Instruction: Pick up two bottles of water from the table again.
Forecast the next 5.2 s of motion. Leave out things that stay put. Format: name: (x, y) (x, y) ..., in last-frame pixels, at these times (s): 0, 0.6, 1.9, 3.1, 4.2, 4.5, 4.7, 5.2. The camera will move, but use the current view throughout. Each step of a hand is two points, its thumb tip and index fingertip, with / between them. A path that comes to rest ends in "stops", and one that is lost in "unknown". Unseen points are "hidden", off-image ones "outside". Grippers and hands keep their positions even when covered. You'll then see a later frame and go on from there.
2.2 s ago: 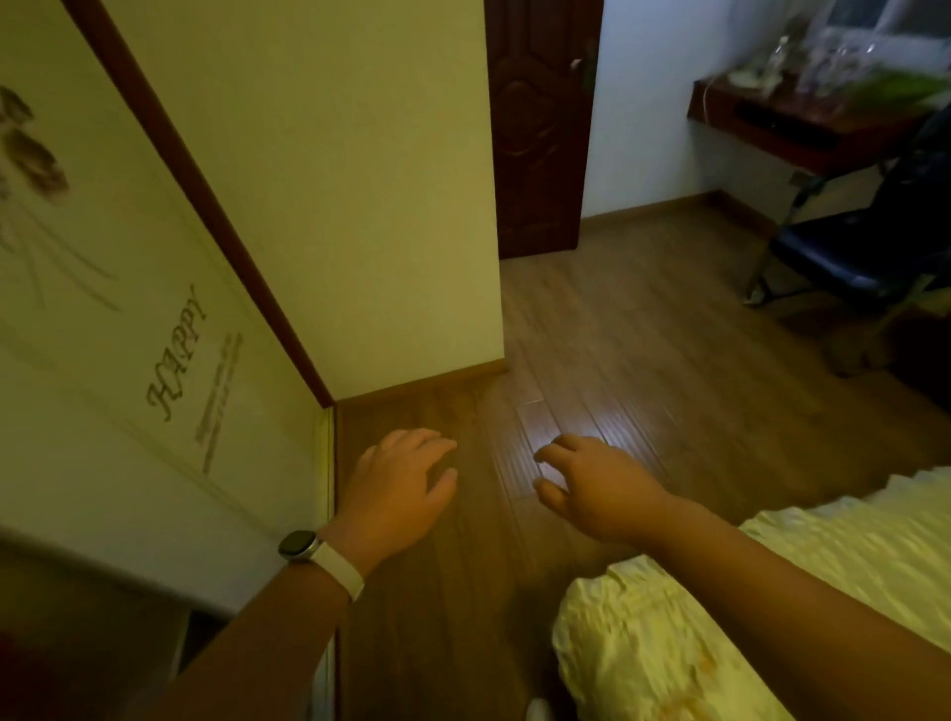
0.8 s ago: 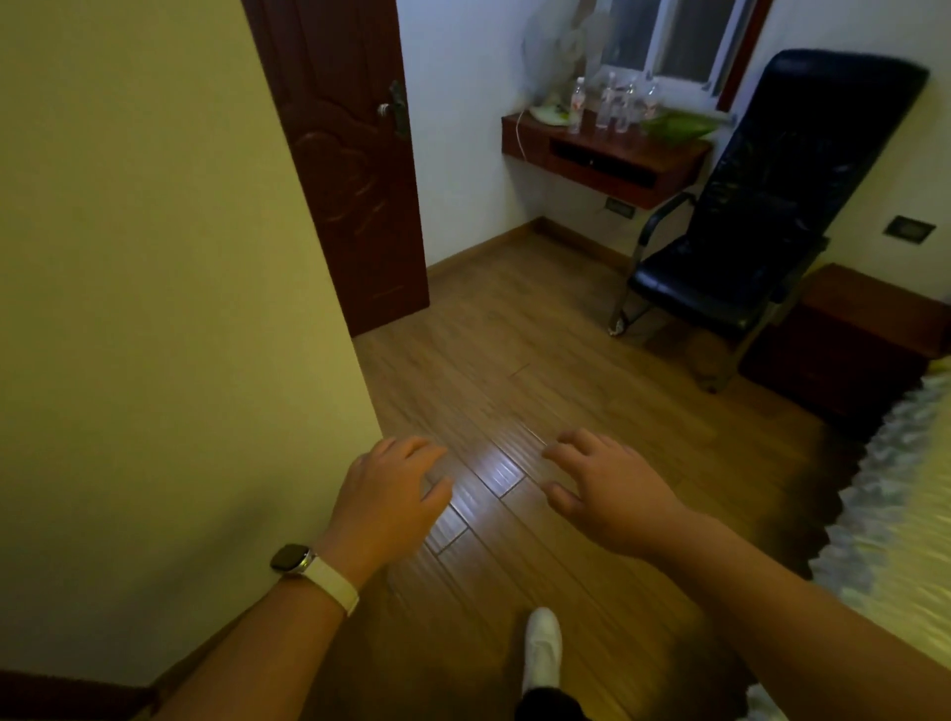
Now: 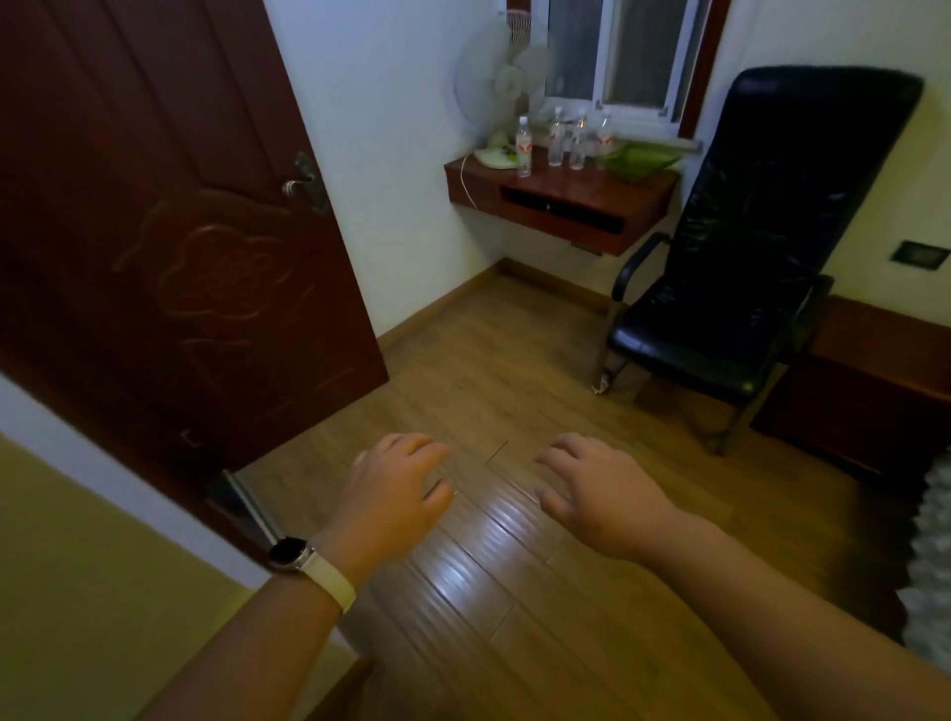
left hand: (449, 469)/(452, 436) (412, 293)/(418, 284) (481, 162)/(483, 158) (501, 131)/(504, 132) (532, 144)/(528, 136) stops
right hand: (531, 481)/(529, 449) (457, 292)/(466, 284) (519, 155)/(523, 153) (521, 123)/(528, 127) (548, 134)/(557, 135) stops

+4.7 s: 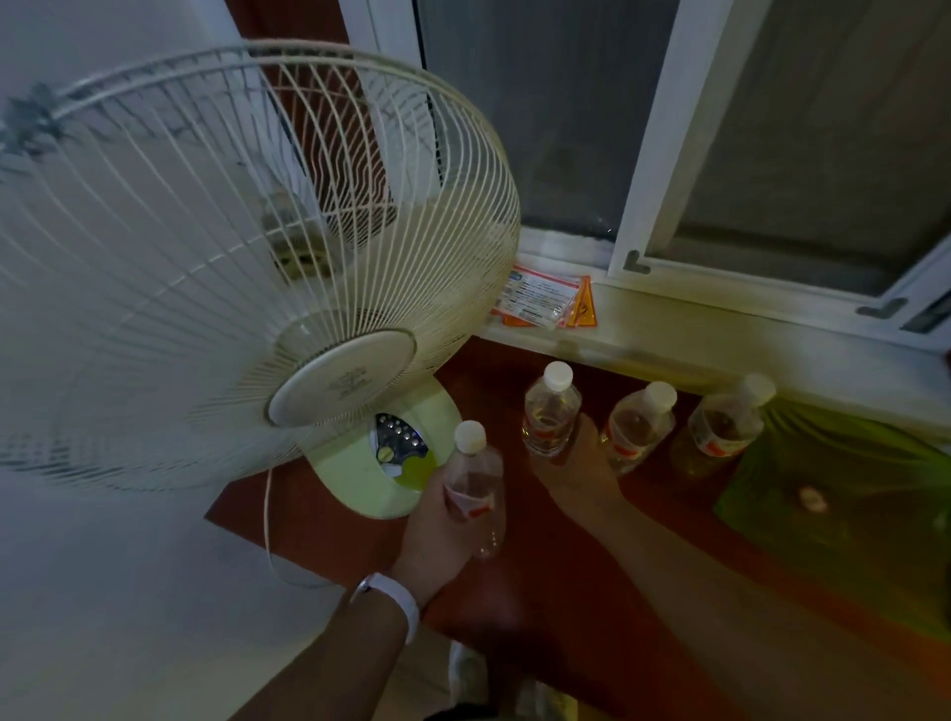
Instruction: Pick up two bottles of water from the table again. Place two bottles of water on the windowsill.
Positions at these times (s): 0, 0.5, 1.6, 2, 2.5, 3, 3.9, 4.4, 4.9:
clear plastic bottle with red label and white cap: (475, 489) (469, 464) (484, 488) (492, 521) (622, 628) outside hidden hidden hidden
clear plastic bottle with red label and white cap: (551, 412) (551, 410) (586, 462) (627, 517) outside outside hidden hidden hidden
left hand: (496, 518)/(474, 473) (481, 494)/(468, 452) (511, 520)/(491, 479) (511, 564)/(501, 506) (647, 695)/(651, 619) outside unknown
right hand: (527, 459)/(565, 424) (516, 425)/(559, 400) (561, 503)/(592, 461) (585, 568)/(630, 525) outside unknown

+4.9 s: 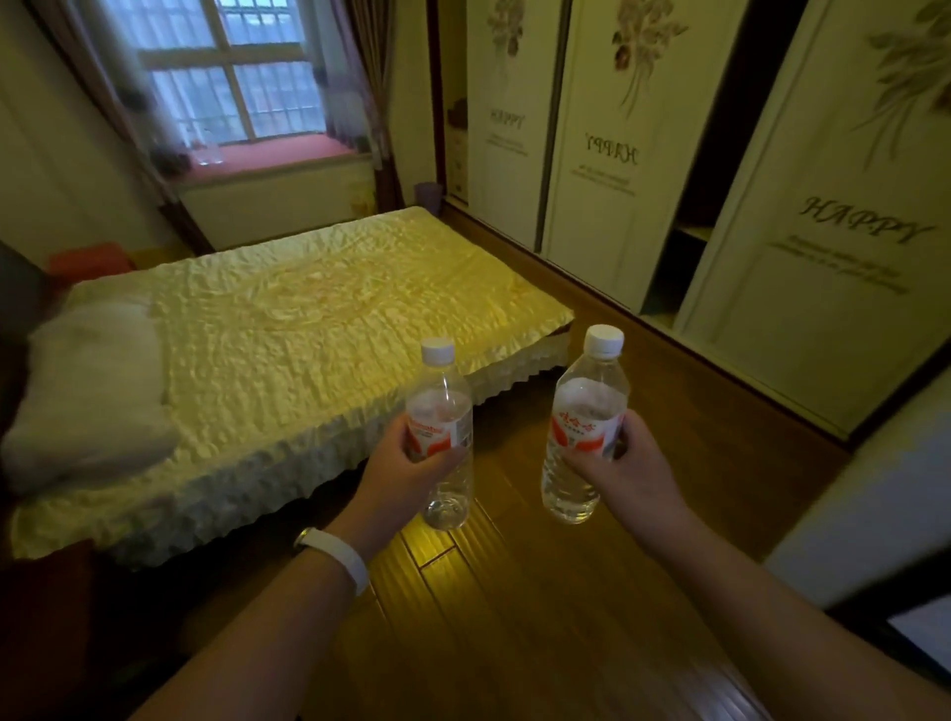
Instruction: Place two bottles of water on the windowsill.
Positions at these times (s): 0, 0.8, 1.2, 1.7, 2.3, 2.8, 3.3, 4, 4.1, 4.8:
clear plastic bottle with red label and white cap: (441, 434) (596, 292) (599, 260) (593, 213) (606, 188) (642, 156) (616, 152) (571, 129) (562, 129) (539, 113)
clear plastic bottle with red label and white cap: (584, 427) (691, 298) (684, 272) (663, 220) (664, 192) (684, 163) (655, 155) (604, 125) (595, 124) (562, 108)
left hand: (471, 449)/(449, 416) (611, 302)/(602, 283) (614, 261)/(600, 254) (602, 214)/(597, 206) (611, 193)/(608, 184) (647, 161)/(642, 154) (624, 155)/(617, 151) (578, 132)/(571, 128) (570, 131)/(561, 128) (545, 115)/(538, 112)
right hand: (569, 450)/(587, 413) (678, 307)/(694, 288) (670, 278)/(684, 265) (649, 223)/(666, 216) (652, 197)/(667, 190) (674, 166)/(685, 163) (649, 159)/(657, 155) (601, 129)/(605, 125) (593, 128)/(596, 123) (561, 110)/(561, 107)

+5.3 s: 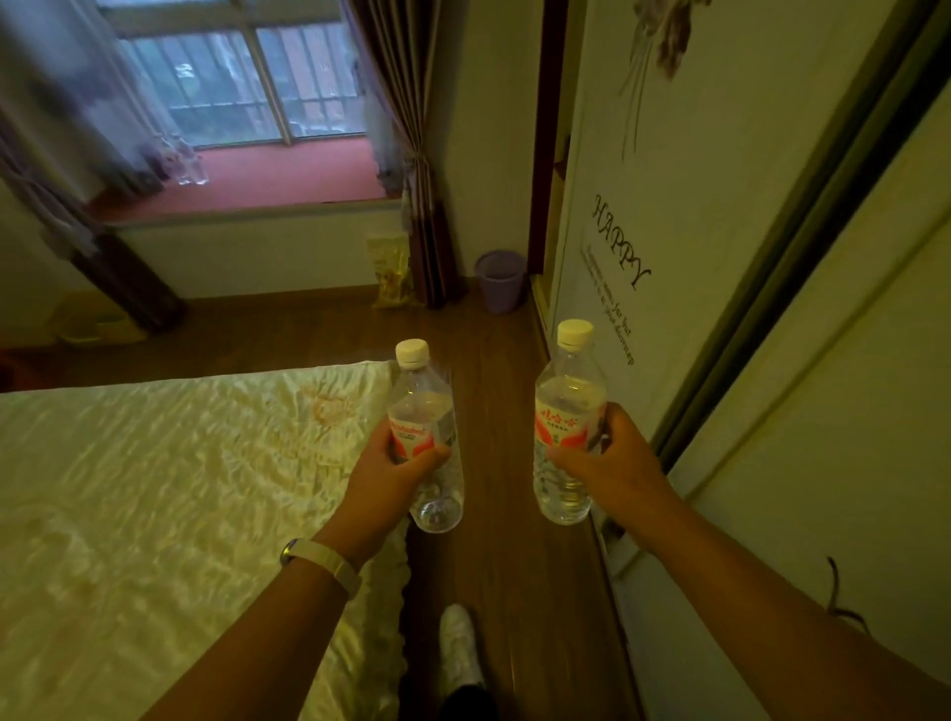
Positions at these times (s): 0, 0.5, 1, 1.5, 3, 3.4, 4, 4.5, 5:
clear plastic bottle with red label and white cap: (425, 437) (377, 292) (364, 235) (385, 162) (261, 115) (234, 95) (177, 103) (112, 106) (111, 114)
clear plastic bottle with red label and white cap: (569, 424) (474, 289) (448, 229) (454, 158) (313, 101) (278, 87) (219, 90) (162, 89) (157, 100)
left hand: (446, 454)/(431, 422) (392, 300)/(383, 286) (376, 243)/(367, 232) (397, 168)/(385, 159) (273, 117)/(260, 118) (246, 99)/(231, 100) (189, 106)/(176, 106) (127, 108)/(114, 110) (124, 117)/(112, 116)
right hand: (550, 450)/(577, 408) (459, 303)/(482, 280) (434, 241)/(451, 225) (446, 167)/(454, 152) (310, 108)/(312, 99) (279, 99)/(275, 87) (222, 98)/(219, 90) (161, 96)/(162, 90) (154, 105)/(157, 101)

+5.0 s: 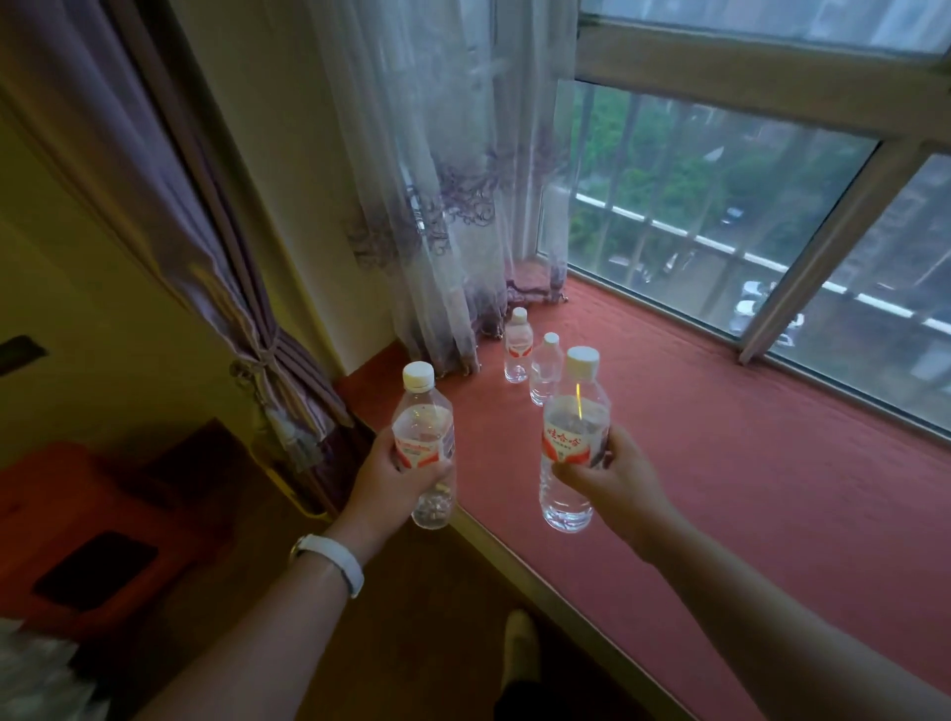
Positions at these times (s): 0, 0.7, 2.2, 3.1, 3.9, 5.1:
clear plastic bottle with red label and white cap: (425, 446) (467, 354) (487, 369) stops
clear plastic bottle with red label and white cap: (574, 442) (546, 358) (522, 394) stops
left hand: (452, 469)/(428, 430) (485, 373)/(465, 345) (498, 387)/(484, 360) (477, 365)/(475, 352) (465, 322)/(474, 310) (749, 707)/(785, 663)
right hand: (554, 473)/(570, 433) (534, 373)/(547, 347) (513, 399)/(513, 374) (527, 354)/(535, 355) (544, 318)/(551, 292) outside

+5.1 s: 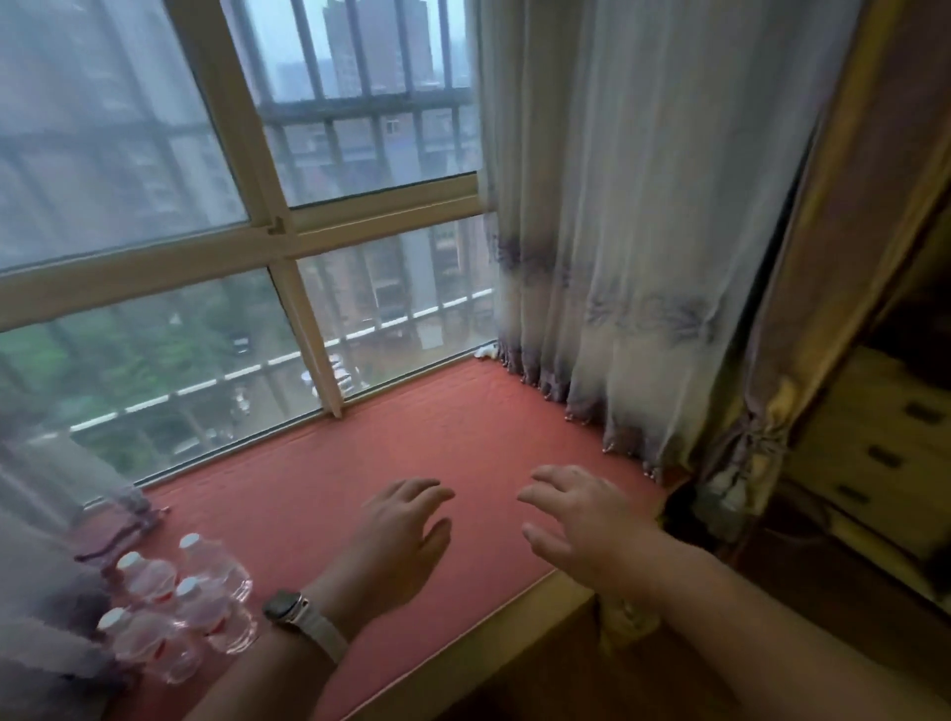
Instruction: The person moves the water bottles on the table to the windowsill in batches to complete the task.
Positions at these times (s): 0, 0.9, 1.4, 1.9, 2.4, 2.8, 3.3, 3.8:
left hand: (444, 520)/(447, 496) outside outside outside outside unknown
right hand: (511, 521)/(501, 483) outside outside outside outside unknown

